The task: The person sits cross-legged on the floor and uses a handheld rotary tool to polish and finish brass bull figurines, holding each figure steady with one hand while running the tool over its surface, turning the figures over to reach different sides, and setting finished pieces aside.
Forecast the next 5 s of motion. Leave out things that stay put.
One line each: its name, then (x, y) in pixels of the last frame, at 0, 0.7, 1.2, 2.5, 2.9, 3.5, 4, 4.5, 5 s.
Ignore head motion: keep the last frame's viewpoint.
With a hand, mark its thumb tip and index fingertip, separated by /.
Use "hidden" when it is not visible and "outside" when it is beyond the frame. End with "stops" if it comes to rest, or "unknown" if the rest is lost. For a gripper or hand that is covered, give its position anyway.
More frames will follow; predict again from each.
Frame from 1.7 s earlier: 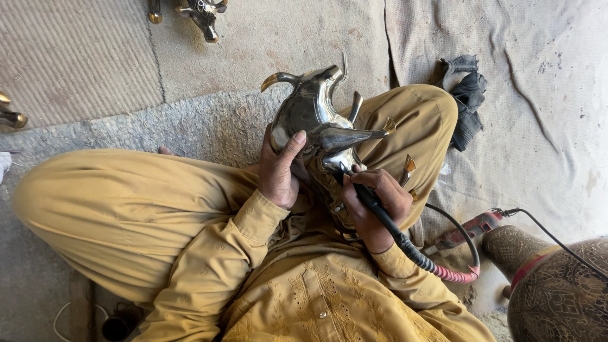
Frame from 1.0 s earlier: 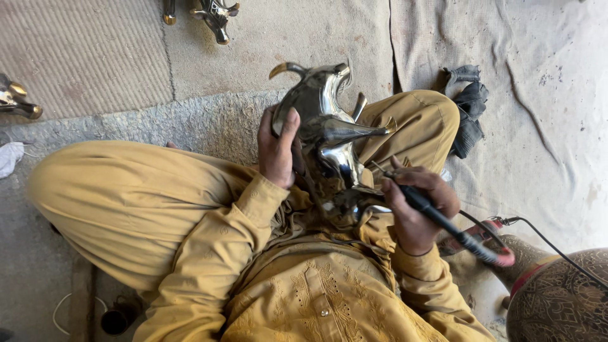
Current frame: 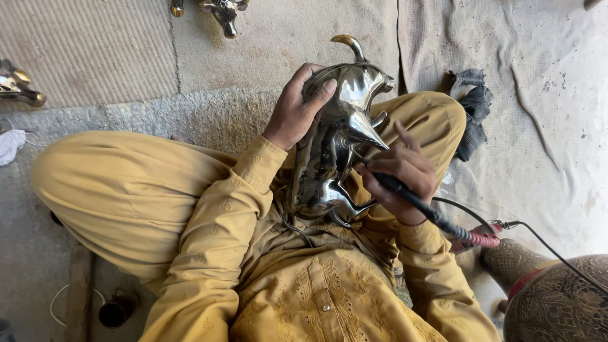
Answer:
shiny metal bull figurine: (328, 141) (327, 140) (326, 139) (326, 138) (326, 138) (325, 138) (322, 140) (319, 96) (344, 157)
rotary tool with black handpiece and flexible shaft: (399, 189) (396, 181) (393, 185) (393, 180) (392, 184) (390, 191) (410, 202) (479, 222) (475, 206)
left hand: (333, 85)/(333, 80) (328, 86)/(329, 83) (326, 84)/(327, 79) (328, 82)/(328, 79) (327, 82)/(327, 79) (327, 82)/(327, 81) (327, 96)/(323, 79) (261, 73)/(269, 47) (306, 146)/(315, 136)
right hand: (363, 167)/(373, 168) (357, 163)/(367, 166) (356, 172)/(364, 177) (354, 164)/(363, 162) (352, 171)/(362, 171) (351, 182)/(359, 183) (368, 188)/(378, 188) (459, 192)/(473, 197) (451, 173)/(464, 179)

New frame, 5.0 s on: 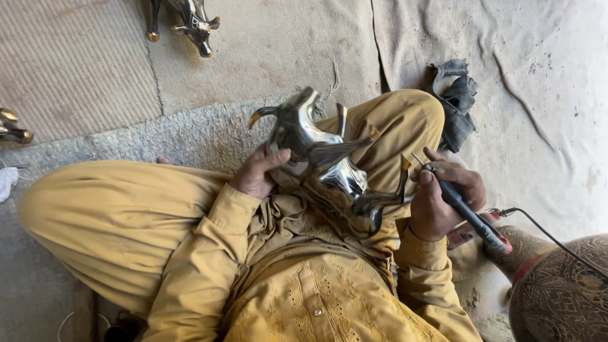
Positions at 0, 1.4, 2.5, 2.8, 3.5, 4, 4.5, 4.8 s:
shiny metal bull figurine: (328, 161) (321, 144) stops
rotary tool with black handpiece and flexible shaft: (454, 199) (432, 162) (426, 170) (422, 173) (404, 173) (436, 167) (434, 169) (430, 170)
left hand: (290, 154)/(299, 143) (292, 166)/(285, 143) stops
right hand: (429, 170)/(442, 174) (407, 128)/(418, 132) (393, 139)/(403, 143) (389, 141)/(398, 146) (376, 145)/(384, 147) (409, 131)/(418, 136) (403, 136)/(413, 140) (398, 141)/(408, 145)

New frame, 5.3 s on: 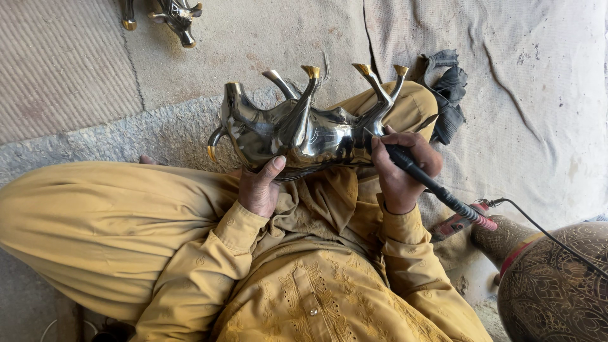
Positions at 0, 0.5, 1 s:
rotary tool with black handpiece and flexible shaft: (409, 166) (394, 170) (406, 169)
right hand: (378, 138)/(385, 142) (363, 142)/(370, 143) (377, 140)/(385, 144)

